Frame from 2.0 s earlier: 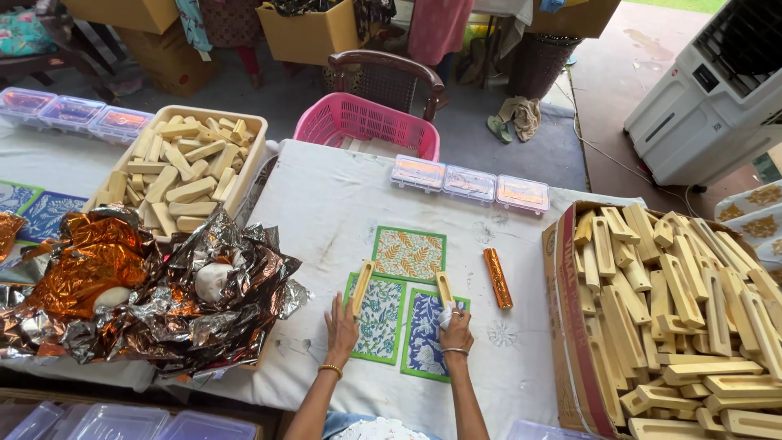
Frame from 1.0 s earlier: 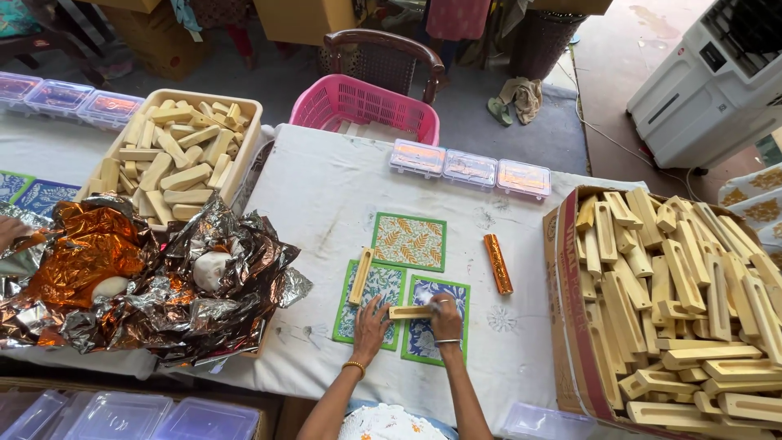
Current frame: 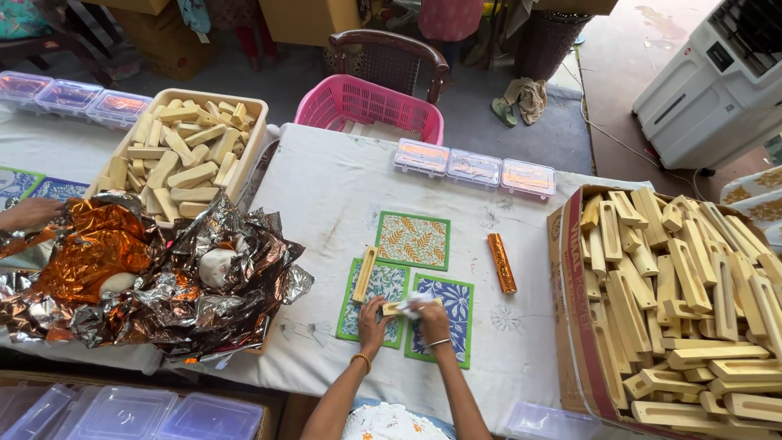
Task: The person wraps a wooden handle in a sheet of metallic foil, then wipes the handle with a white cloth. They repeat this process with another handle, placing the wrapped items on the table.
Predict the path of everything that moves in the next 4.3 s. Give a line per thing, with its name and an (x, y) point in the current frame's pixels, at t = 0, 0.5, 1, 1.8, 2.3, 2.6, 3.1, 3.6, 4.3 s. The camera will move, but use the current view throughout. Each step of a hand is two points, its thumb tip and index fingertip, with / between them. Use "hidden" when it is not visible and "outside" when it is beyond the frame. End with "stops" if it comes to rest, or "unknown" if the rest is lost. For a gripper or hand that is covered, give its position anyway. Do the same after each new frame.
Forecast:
slotted wooden handle: (403, 308) (423, 304) (410, 307) (430, 303) (430, 301) (413, 310) (400, 314) (417, 304) (412, 304)
white cloth: (417, 303) (395, 306) (423, 300) (401, 305) (402, 304) (433, 303) (425, 307) (398, 308) (394, 307)
right hand: (421, 314)/(409, 309) (412, 309)/(405, 303) (433, 306)/(426, 302) (418, 310)/(407, 306) (415, 309)/(408, 303) (440, 307)/(431, 304) (433, 316)/(425, 309) (407, 314)/(400, 310) (407, 310)/(395, 306)

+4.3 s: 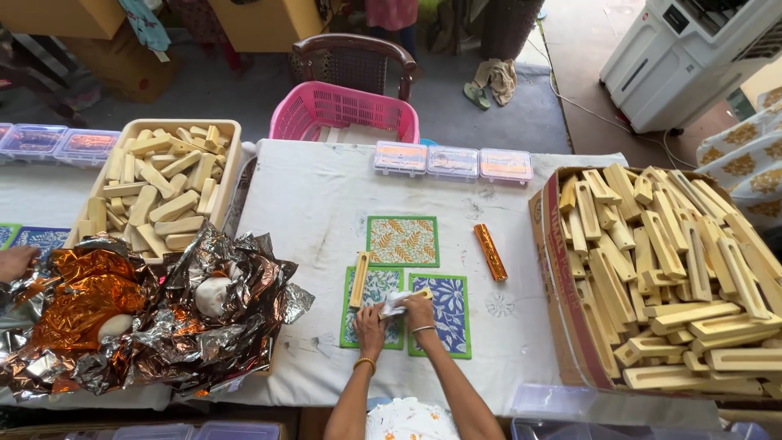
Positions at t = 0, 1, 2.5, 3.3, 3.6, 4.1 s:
white cloth: (395, 304) (392, 302) (423, 293) (422, 284) (396, 299) (429, 284)
right hand: (408, 306)/(396, 303) (400, 308)/(391, 304) (437, 300)/(428, 294) (415, 306)/(419, 280) (394, 319)/(391, 296) (416, 304)/(425, 279)

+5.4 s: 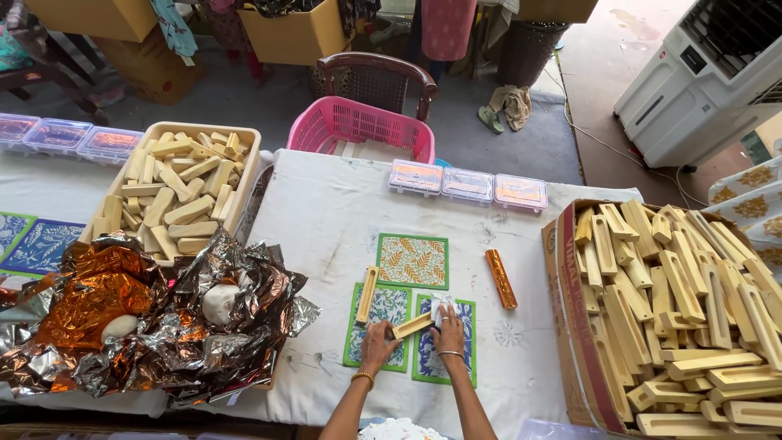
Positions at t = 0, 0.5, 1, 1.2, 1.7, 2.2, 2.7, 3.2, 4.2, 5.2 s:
slotted wooden handle: (414, 325) (421, 341) (420, 323) (420, 321) (407, 324) (403, 327) (409, 326) (405, 323) (408, 321) (420, 321)
white cloth: (441, 307) (445, 311) (462, 306) (411, 321) (424, 308) (420, 317) (436, 310) (417, 313) (425, 310) (389, 325)
left hand: (398, 339)/(391, 325) (417, 344)/(407, 321) (410, 333)/(409, 325) (405, 331)/(401, 322) (403, 335)/(403, 328) (399, 333)/(400, 329) (397, 328)/(400, 327) (379, 315)/(398, 323) (388, 318)/(399, 327) (380, 317)/(396, 330)
right hand: (432, 329)/(442, 303) (447, 320)/(454, 317) (461, 310)/(473, 296) (416, 328)/(409, 308) (434, 325)/(421, 299) (424, 334)/(409, 313) (438, 332)/(428, 305) (418, 331)/(408, 306) (431, 321)/(419, 303) (391, 337)/(382, 315)

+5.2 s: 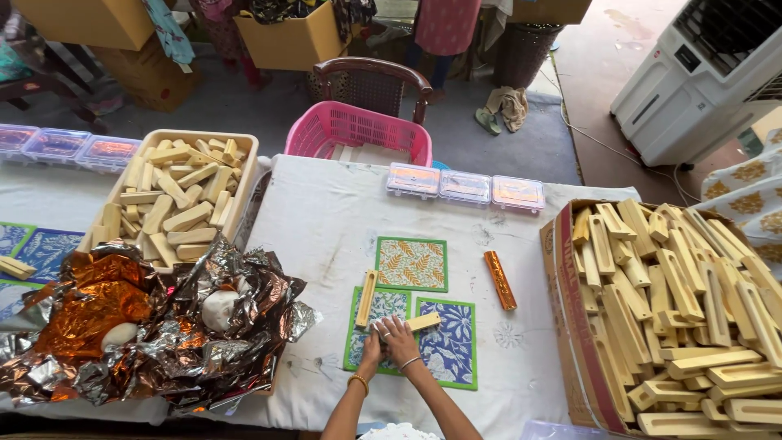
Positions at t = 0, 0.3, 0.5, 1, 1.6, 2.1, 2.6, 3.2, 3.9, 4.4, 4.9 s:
slotted wooden handle: (415, 324) (409, 326) (408, 327) (403, 327) (415, 323) (416, 323) (415, 326) (403, 328) (419, 319) (426, 314) (426, 310)
white cloth: (385, 328) (432, 313) (429, 314) (418, 316) (404, 321) (403, 319) (434, 312) (417, 316) (443, 306) (453, 305) (454, 295)
left hand: (375, 320)/(392, 333) (389, 321)/(397, 330) (387, 321)/(397, 329) (385, 322)/(394, 329) (390, 322)/(394, 326) (379, 317)/(395, 325) (399, 321)/(401, 329) (391, 319)/(395, 330) (402, 313)/(407, 318) (406, 305)/(416, 314) (407, 302)/(405, 316)
right hand: (387, 340)/(377, 318) (440, 331)/(425, 307) (436, 332)/(423, 307) (423, 335)/(407, 310) (412, 335)/(399, 312) (409, 333)/(394, 314) (439, 327)/(425, 305) (414, 334)/(407, 309) (442, 304)/(442, 298) (455, 297)/(452, 292) (459, 296)/(456, 292)

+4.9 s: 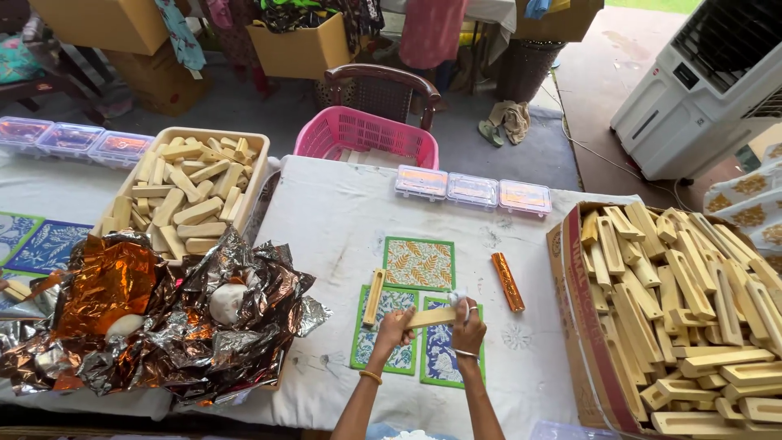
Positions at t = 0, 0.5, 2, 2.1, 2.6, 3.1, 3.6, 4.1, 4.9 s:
slotted wooden handle: (433, 317) (441, 316) (392, 286) (388, 285) (391, 287) (389, 289) (398, 291) (399, 291) (422, 303)
white cloth: (461, 302) (474, 304) (452, 324) (460, 327) (454, 322) (456, 326) (460, 325) (460, 328) (428, 312)
left hand: (413, 308)/(411, 323) (437, 340)/(424, 325) (409, 306)/(400, 309) (407, 307)/(401, 308) (404, 310)/(400, 310) (403, 311)/(399, 310) (410, 315)/(405, 314) (411, 316)/(406, 315) (425, 322)/(422, 333)
right hand: (465, 302)/(462, 299) (485, 301)/(470, 300) (505, 318)/(495, 321) (491, 327)/(499, 336) (465, 325)/(481, 314) (471, 345)/(492, 345) (484, 339)/(494, 339) (436, 340)/(449, 328) (435, 317)/(427, 322)

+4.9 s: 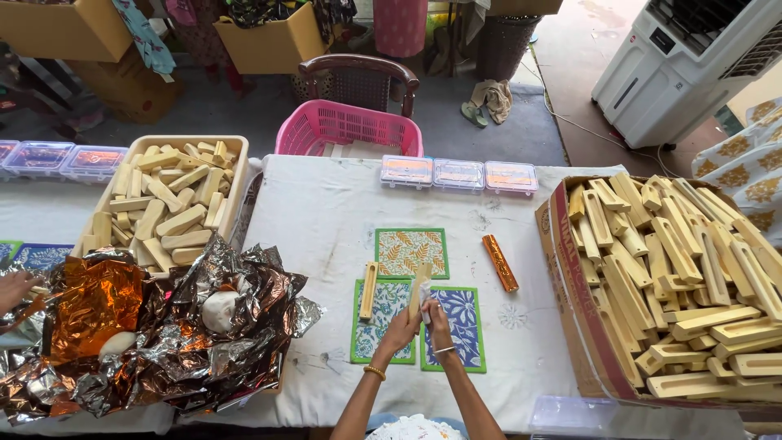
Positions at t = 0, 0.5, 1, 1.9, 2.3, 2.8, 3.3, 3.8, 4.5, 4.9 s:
slotted wooden handle: (418, 291) (441, 304) (432, 316) (453, 303) (445, 310) (452, 314) (440, 315) (442, 315) (445, 298) (441, 311)
white cloth: (425, 299) (442, 304) (441, 298) (464, 292) (464, 291) (484, 297) (476, 299) (486, 295) (444, 300) (471, 292)
left hand: (423, 310)/(421, 321) (436, 328)/(425, 336) (430, 311)/(433, 335) (446, 325)/(435, 303) (446, 325)/(432, 315) (450, 333)/(439, 319) (438, 331)/(424, 321) (434, 330)/(421, 323) (424, 303)/(438, 330) (428, 313)/(434, 337)
right hand: (433, 304)/(425, 309) (430, 299)/(428, 300) (446, 275)/(439, 274) (461, 286)/(450, 289) (456, 281)/(456, 283) (486, 286)/(480, 288) (465, 289)/(466, 290) (484, 282)/(477, 288) (476, 294)/(436, 286) (466, 279)/(457, 281)

